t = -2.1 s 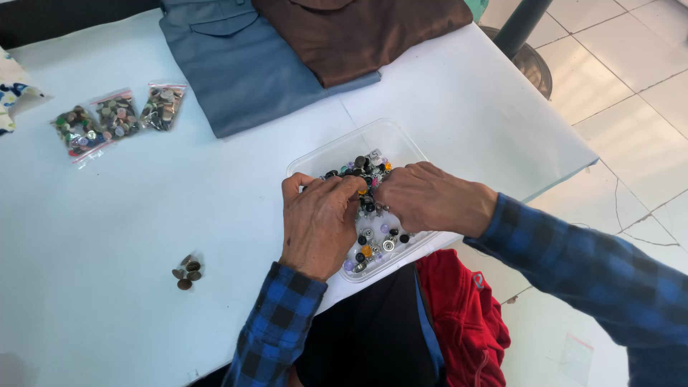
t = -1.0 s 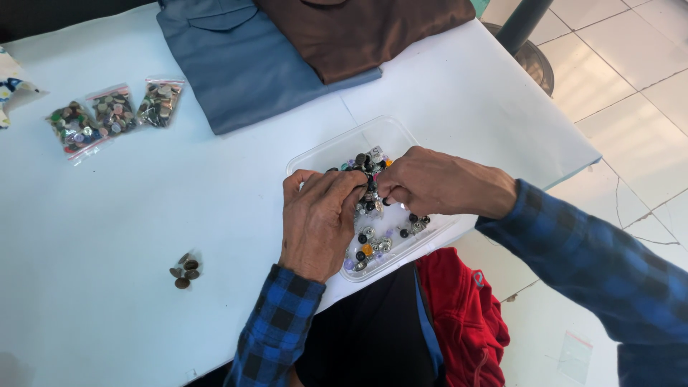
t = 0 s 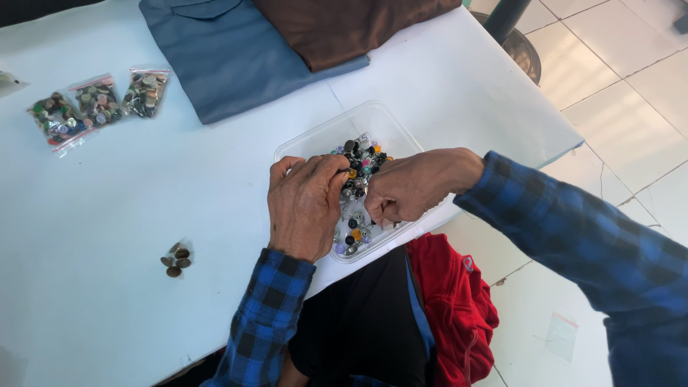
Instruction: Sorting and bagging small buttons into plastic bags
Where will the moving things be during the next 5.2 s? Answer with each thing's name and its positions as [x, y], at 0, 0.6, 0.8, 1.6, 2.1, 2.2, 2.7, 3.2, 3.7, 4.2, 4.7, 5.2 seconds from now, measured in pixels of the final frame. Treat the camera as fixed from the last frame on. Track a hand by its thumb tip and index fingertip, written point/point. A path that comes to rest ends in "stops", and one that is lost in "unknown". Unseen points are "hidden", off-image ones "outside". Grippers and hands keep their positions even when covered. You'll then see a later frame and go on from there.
left hand: [345, 171]/[346, 168] [344, 168]/[345, 166] [344, 171]/[347, 166] [348, 171]/[349, 169] [349, 172]/[349, 171] [348, 171]/[349, 170] [332, 168]/[340, 155] [321, 152]/[318, 142] [315, 162]/[317, 156] [317, 166]/[319, 165] [314, 169]/[319, 167] [315, 171]/[319, 167]
right hand: [384, 215]/[388, 224] [378, 215]/[375, 226] [377, 202]/[369, 215] [384, 209]/[391, 219] [365, 237]/[373, 241] [368, 233]/[371, 241] [350, 191]/[339, 191] [378, 166]/[365, 170] [351, 178]/[348, 176] [356, 179]/[352, 176] [346, 182]/[337, 182] [340, 160]/[323, 168]

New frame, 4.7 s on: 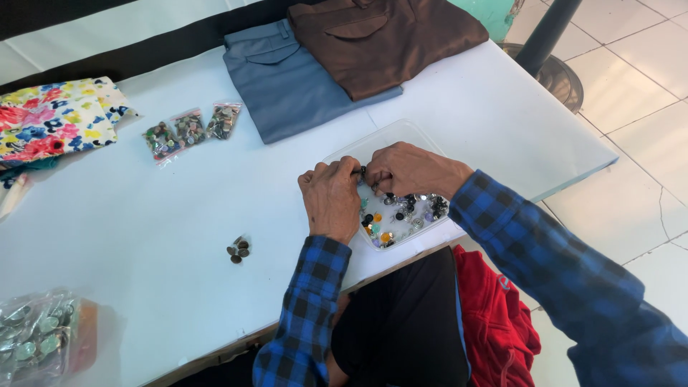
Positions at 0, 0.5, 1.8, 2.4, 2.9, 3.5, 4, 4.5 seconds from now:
dark brown button: [362, 172] [364, 172] [243, 263] stops
left hand: [352, 177]/[356, 175] [353, 179]/[356, 174] [223, 278]/[222, 275] [227, 275]/[222, 272] [234, 278]/[219, 271] [325, 218]/[330, 214] [367, 192]/[366, 180] [372, 195]/[376, 191]
right hand: [379, 186]/[371, 187] [373, 167]/[359, 173] [234, 266]/[227, 264] [238, 269]/[229, 254] [245, 270]/[236, 244] [384, 187]/[385, 192] [393, 175]/[378, 183] [386, 188]/[375, 182]

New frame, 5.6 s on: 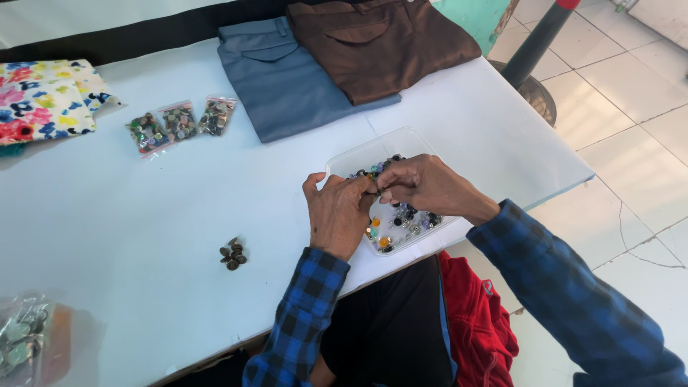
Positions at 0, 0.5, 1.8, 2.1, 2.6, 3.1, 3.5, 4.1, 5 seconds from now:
dark brown button: [378, 192] [310, 249] [228, 272] [224, 272] hidden hidden hidden hidden hidden
left hand: [367, 197]/[374, 195] [297, 255]/[310, 255] [228, 279]/[216, 274] [225, 280]/[213, 273] [224, 284]/[213, 272] outside outside outside outside
right hand: [386, 192]/[372, 191] [324, 249]/[311, 248] [239, 277]/[228, 261] [237, 278]/[224, 259] [233, 281]/[225, 246] [148, 357]/[138, 353] [104, 375]/[108, 354] [103, 368]/[103, 348] outside

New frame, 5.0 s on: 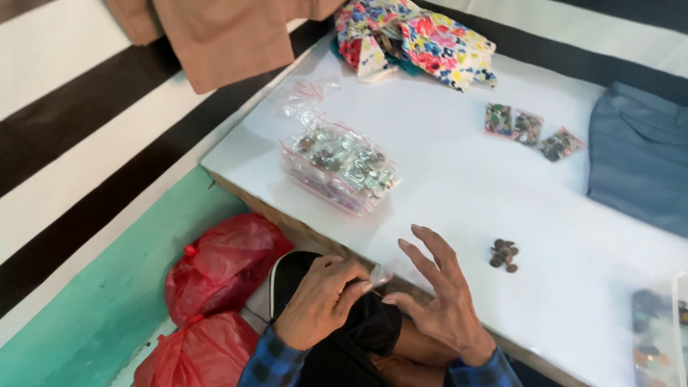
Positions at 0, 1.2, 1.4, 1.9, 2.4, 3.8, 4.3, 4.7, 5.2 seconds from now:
small clear zip bag: [377, 277] [504, 260] [510, 266] [520, 264] [524, 269] [515, 327] [515, 325] [507, 310] [507, 290]
left hand: [369, 283]/[363, 286] [490, 234]/[501, 238] [497, 238]/[504, 235] [542, 274]/[533, 270] [519, 260]/[514, 254] [530, 333]/[498, 321] [513, 308]/[500, 310] [497, 299]/[492, 299] [509, 278]/[510, 280]
right hand: [385, 300]/[403, 243] [543, 285]/[536, 280] [540, 293]/[538, 289] [537, 282]/[530, 283] [544, 279]/[561, 280] [544, 333]/[556, 332] [522, 343]/[537, 336] [517, 319]/[512, 299] [535, 301]/[556, 233]

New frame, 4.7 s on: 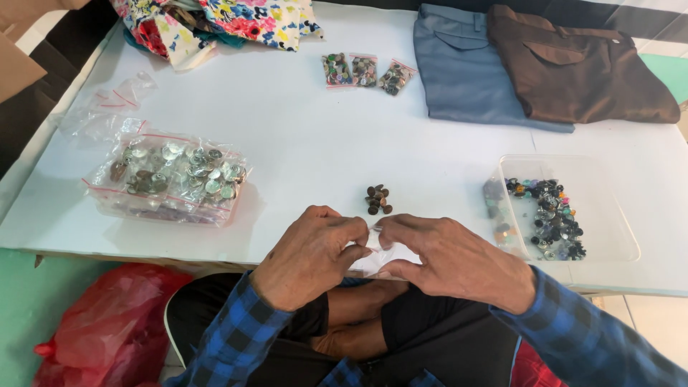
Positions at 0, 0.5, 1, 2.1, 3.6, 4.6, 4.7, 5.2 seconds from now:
small clear zip bag: [380, 253] [373, 235] [347, 212] [347, 202] [349, 199] stops
left hand: [363, 249]/[357, 252] [362, 227]/[361, 230] [341, 216]/[336, 210] [338, 211]/[335, 202] [345, 207]/[341, 193] [345, 203]/[344, 177] [343, 204]/[342, 177] [346, 207]/[349, 180]
right hand: [381, 261]/[375, 244] [390, 238]/[385, 170] [388, 211]/[390, 192] [390, 199]/[386, 193] [392, 191]/[383, 178] [390, 185]/[380, 176] [385, 194]/[372, 182] [395, 194]/[385, 190]

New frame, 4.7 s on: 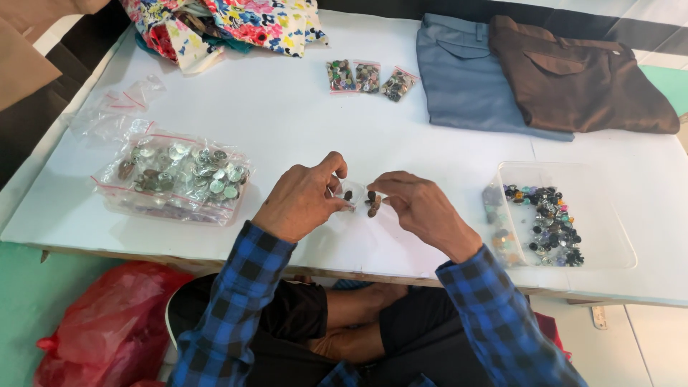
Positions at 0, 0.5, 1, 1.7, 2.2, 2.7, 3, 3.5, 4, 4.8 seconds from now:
small clear zip bag: [348, 197] [350, 198] [354, 199] [349, 196] [352, 196] [347, 199] [354, 196] [357, 183] [346, 189] [353, 170]
bunch of brown buttons: [373, 203] [373, 203] [355, 197] [350, 195] [353, 195] [348, 197] [355, 194] [357, 185] [347, 192] [356, 174]
left hand: [342, 206]/[343, 180] [346, 210]/[349, 183] [352, 208]/[351, 178] [343, 206]/[342, 178] [345, 206]/[344, 177] [342, 205]/[337, 191] [351, 203]/[345, 183] [359, 171]/[352, 163] [351, 168]/[343, 170] [358, 187]/[342, 158]
right hand: [385, 197]/[372, 186] [395, 198]/[385, 194] [369, 189]/[359, 179] [386, 208]/[380, 204] [381, 185]/[371, 176] [375, 203]/[374, 198] [371, 191]/[358, 164] [370, 182]/[371, 138] [353, 172]/[351, 164] [367, 162]/[369, 156]

